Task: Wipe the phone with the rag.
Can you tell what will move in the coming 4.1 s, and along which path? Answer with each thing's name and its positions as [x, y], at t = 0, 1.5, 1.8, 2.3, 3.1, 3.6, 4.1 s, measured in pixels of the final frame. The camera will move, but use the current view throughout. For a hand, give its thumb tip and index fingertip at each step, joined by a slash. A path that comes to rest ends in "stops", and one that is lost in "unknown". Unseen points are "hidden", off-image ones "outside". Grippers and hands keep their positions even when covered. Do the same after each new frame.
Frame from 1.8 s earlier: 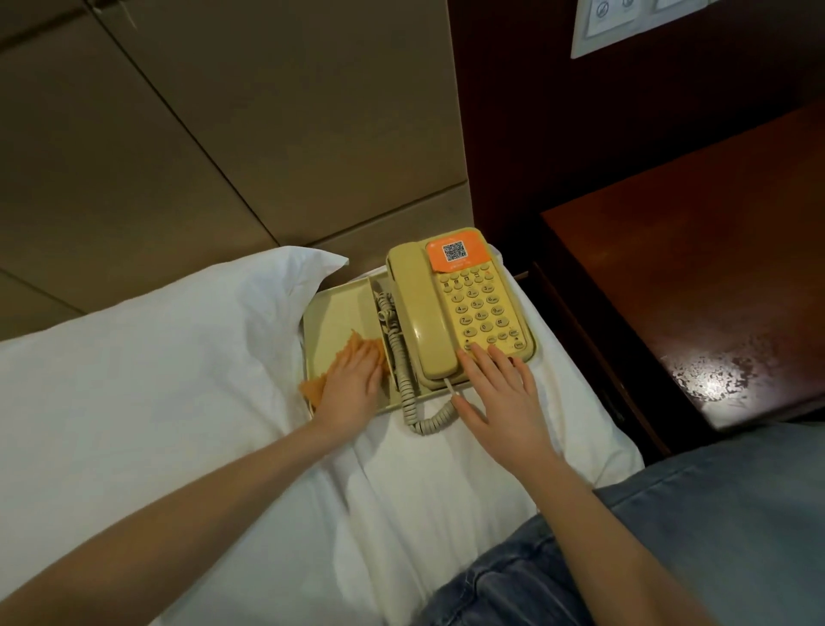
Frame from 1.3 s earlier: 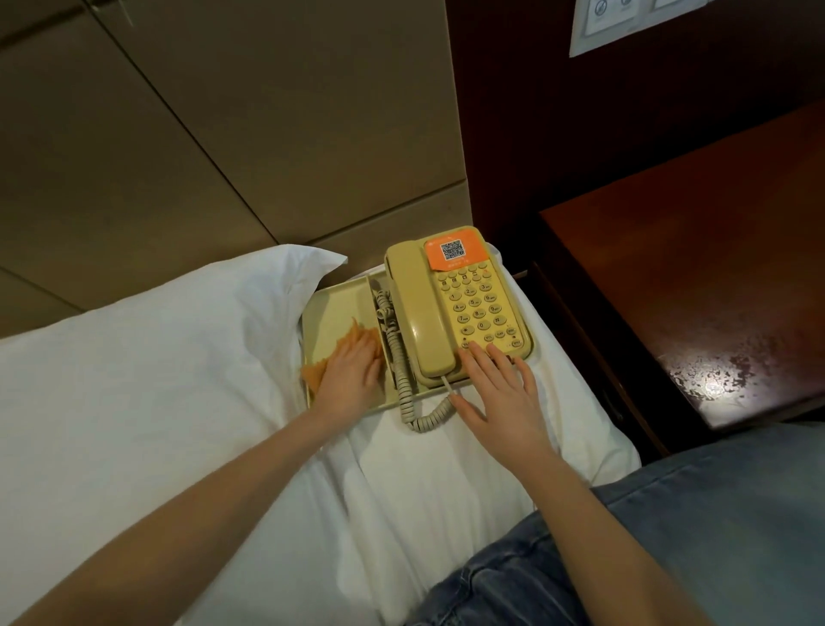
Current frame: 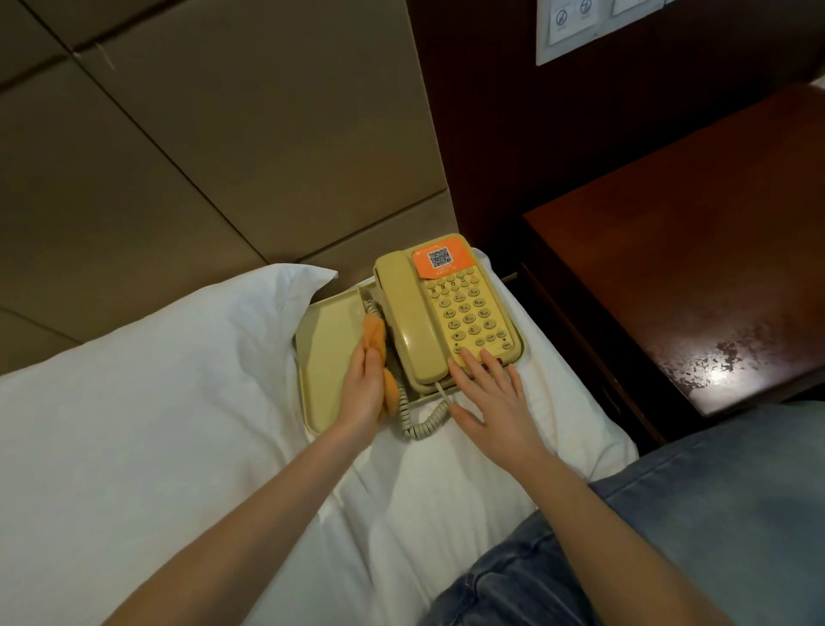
orange rag: [379, 351] [415, 319] [419, 350] [378, 313] [411, 353] [436, 330] [423, 319]
yellow corded telephone: [446, 312] [446, 312] [446, 312] [441, 310] [480, 322] [542, 347] [539, 346]
left hand: [374, 343]/[378, 327] [433, 343]/[447, 322] [432, 383]/[448, 368] [405, 296]/[369, 299] [436, 315]/[411, 315] [411, 301]/[427, 291] [429, 335]/[434, 307]
right hand: [450, 402]/[457, 352] [457, 402]/[451, 356] [464, 397]/[452, 353] [481, 314]/[516, 301] [518, 331]/[543, 307] [598, 362]/[615, 350] [595, 361]/[614, 347]

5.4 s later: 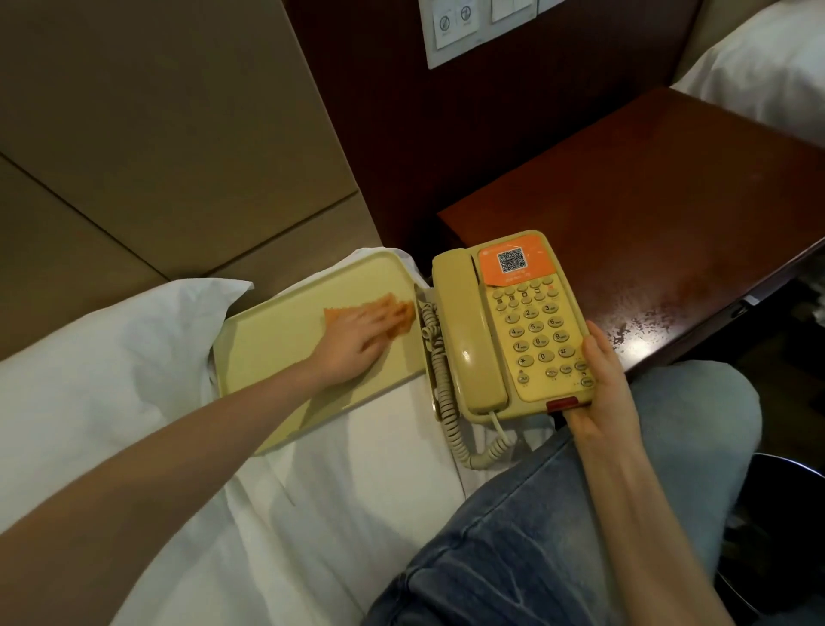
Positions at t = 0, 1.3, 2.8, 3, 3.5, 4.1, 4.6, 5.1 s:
orange rag: [383, 316] [369, 282] [349, 358] [352, 326] [308, 307] [361, 286] [341, 287] [257, 350]
left hand: [388, 333]/[404, 310] [381, 290]/[381, 265] [349, 371]/[362, 349] [362, 337]/[366, 315] [317, 310]/[313, 293] [369, 293]/[372, 272] [342, 294]/[344, 276] [270, 357]/[262, 342]

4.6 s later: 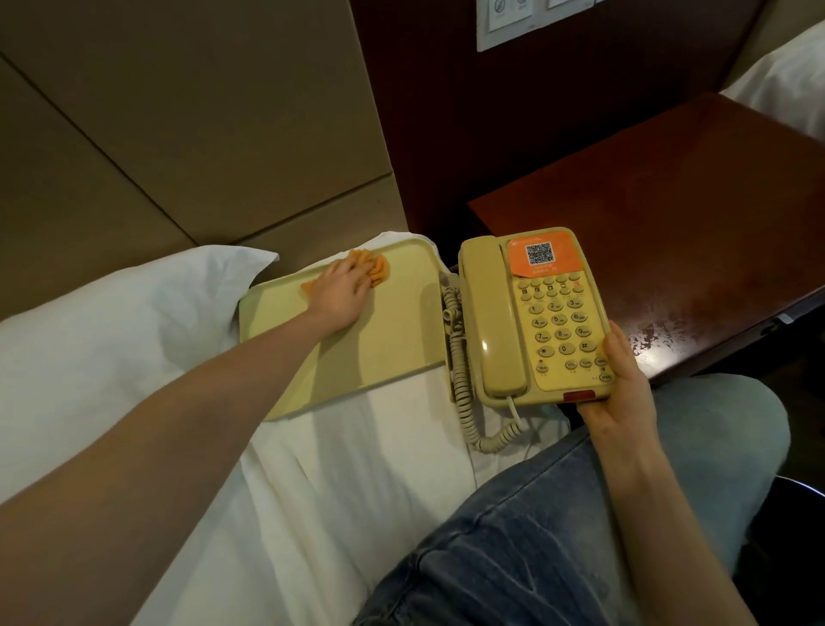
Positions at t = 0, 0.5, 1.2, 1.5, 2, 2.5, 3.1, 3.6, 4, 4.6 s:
orange rag: [365, 268] [278, 324] [324, 311] [407, 315] [405, 322] [402, 318] [344, 305] [341, 330] [354, 355] [267, 391]
yellow corded telephone: [534, 318] [533, 316] [531, 317] [526, 315] [525, 318] [524, 317] [521, 321] [518, 322] [521, 291] [345, 312]
left hand: [366, 276]/[369, 258] [290, 332]/[283, 316] [329, 321]/[328, 299] [411, 328]/[422, 312] [402, 336]/[415, 321] [392, 332]/[403, 320] [344, 321]/[350, 299] [334, 341]/[341, 323] [370, 291]/[372, 347] [285, 318]/[304, 336]
right hand: [600, 330]/[590, 317] [596, 330]/[590, 319] [597, 330]/[590, 317] [591, 331]/[586, 315] [591, 332]/[584, 317] [588, 334]/[586, 318] [588, 336]/[584, 320] [585, 336]/[579, 322] [596, 320]/[581, 297] [402, 291]/[400, 281]

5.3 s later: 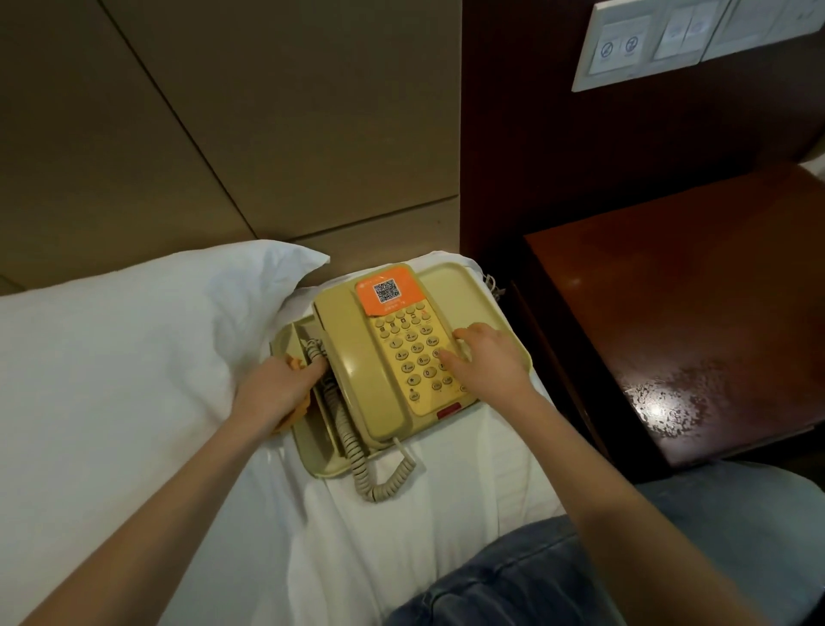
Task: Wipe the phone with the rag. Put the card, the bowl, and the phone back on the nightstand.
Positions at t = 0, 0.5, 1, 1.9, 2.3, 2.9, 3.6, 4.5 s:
orange rag: [295, 407] [301, 409] [314, 414] [404, 330] [534, 272] [581, 266] [614, 261] outside
yellow corded telephone: [391, 354] [395, 354] [410, 362] [499, 299] [623, 251] [666, 242] [660, 255] [660, 255]
pale green rectangular tray: [400, 368] [396, 369] [415, 373] [509, 308] [622, 260] [655, 257] [664, 260] [664, 260]
left hand: [328, 352]/[311, 380] [334, 364]/[318, 401] [349, 371]/[328, 396] [456, 302]/[409, 332] [586, 250]/[545, 278] [629, 246]/[553, 266] [636, 242]/[616, 249] outside
right hand: [438, 346]/[454, 329] [446, 354]/[498, 309] [459, 372]/[528, 316] [559, 323]/[630, 270] [684, 270]/[741, 227] [722, 247]/[757, 218] [738, 262]/[796, 229] outside

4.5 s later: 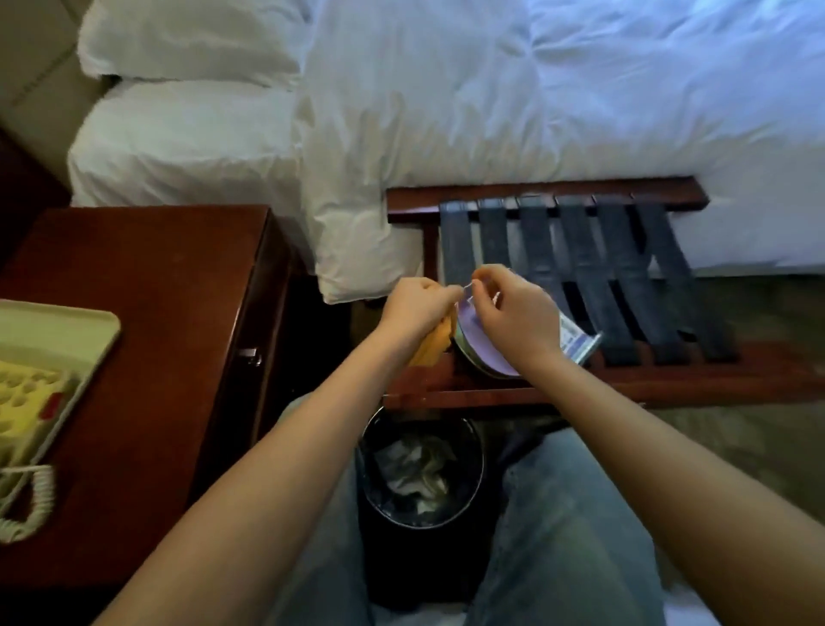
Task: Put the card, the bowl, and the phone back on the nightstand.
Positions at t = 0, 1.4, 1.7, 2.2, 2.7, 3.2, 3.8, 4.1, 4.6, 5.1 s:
orange rag: [434, 342] [371, 358] [253, 355] [15, 367] outside outside outside [11, 351] outside [114, 324]
printed card in clear stand: [575, 341] [489, 262] [361, 206] [64, 162] outside outside outside stops
purple apple-shaped bowl: [482, 338] [411, 296] [283, 282] [32, 280] outside outside outside outside outside [21, 249]
green fruit-shaped bowl: [469, 359] [442, 340] [321, 319] [84, 303] [11, 303] [16, 286] [10, 283] [52, 265] [134, 212] [109, 216]
left hand: [457, 293]/[454, 306] [382, 325]/[387, 321] [255, 315]/[257, 313] [13, 328]/[3, 325] outside outside outside outside outside [87, 299]/[81, 295]
right hand: [479, 277]/[476, 269] [513, 271]/[513, 279] [413, 227]/[408, 233] [183, 197]/[172, 198] [94, 207]/[79, 206] [82, 229]/[74, 224] [97, 226]/[93, 209] [69, 245]/[67, 244] [187, 187]/[185, 185] [136, 231]/[173, 210]

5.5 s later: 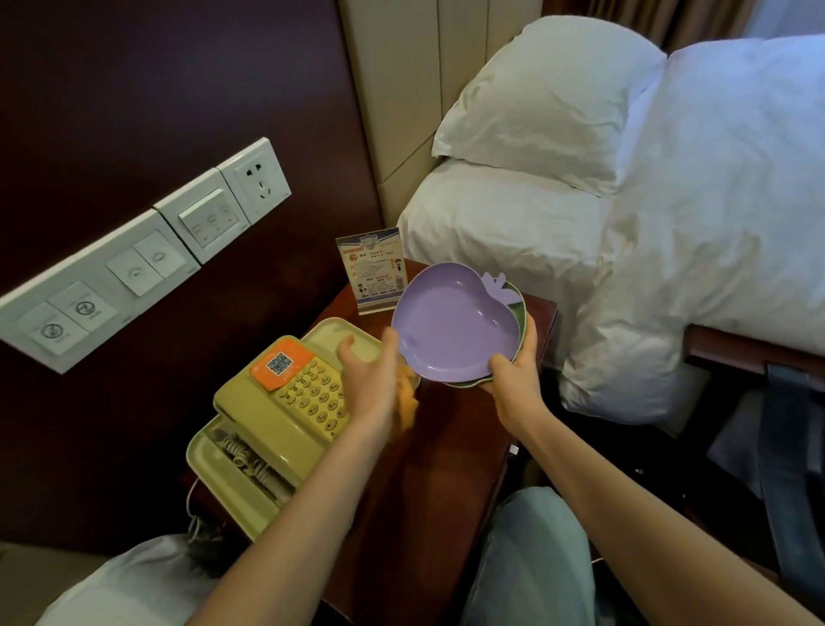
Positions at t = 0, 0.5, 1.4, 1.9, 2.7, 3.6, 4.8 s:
orange rag: [405, 401] [388, 425] [416, 399] [425, 388] [346, 393] [347, 381] [338, 388]
printed card in clear stand: [374, 270] [374, 270] [374, 270] [374, 270] [371, 267] [368, 252] [364, 261]
purple apple-shaped bowl: [456, 323] [438, 354] [445, 326] [443, 318] [436, 321] stops
green fruit-shaped bowl: [516, 318] [480, 309] [460, 371] [458, 357] hidden hidden hidden
left hand: [396, 321]/[357, 328] [391, 378]/[397, 401] [429, 351]/[412, 334] [437, 340]/[408, 342] [395, 409]/[393, 400] [385, 354]/[389, 358] [406, 365]/[399, 362]
right hand: [490, 365]/[511, 308] [504, 333]/[490, 324] [479, 335]/[480, 321] [481, 323]/[490, 316] [397, 267]/[413, 240] [392, 260]/[407, 235] [437, 356]/[433, 338]

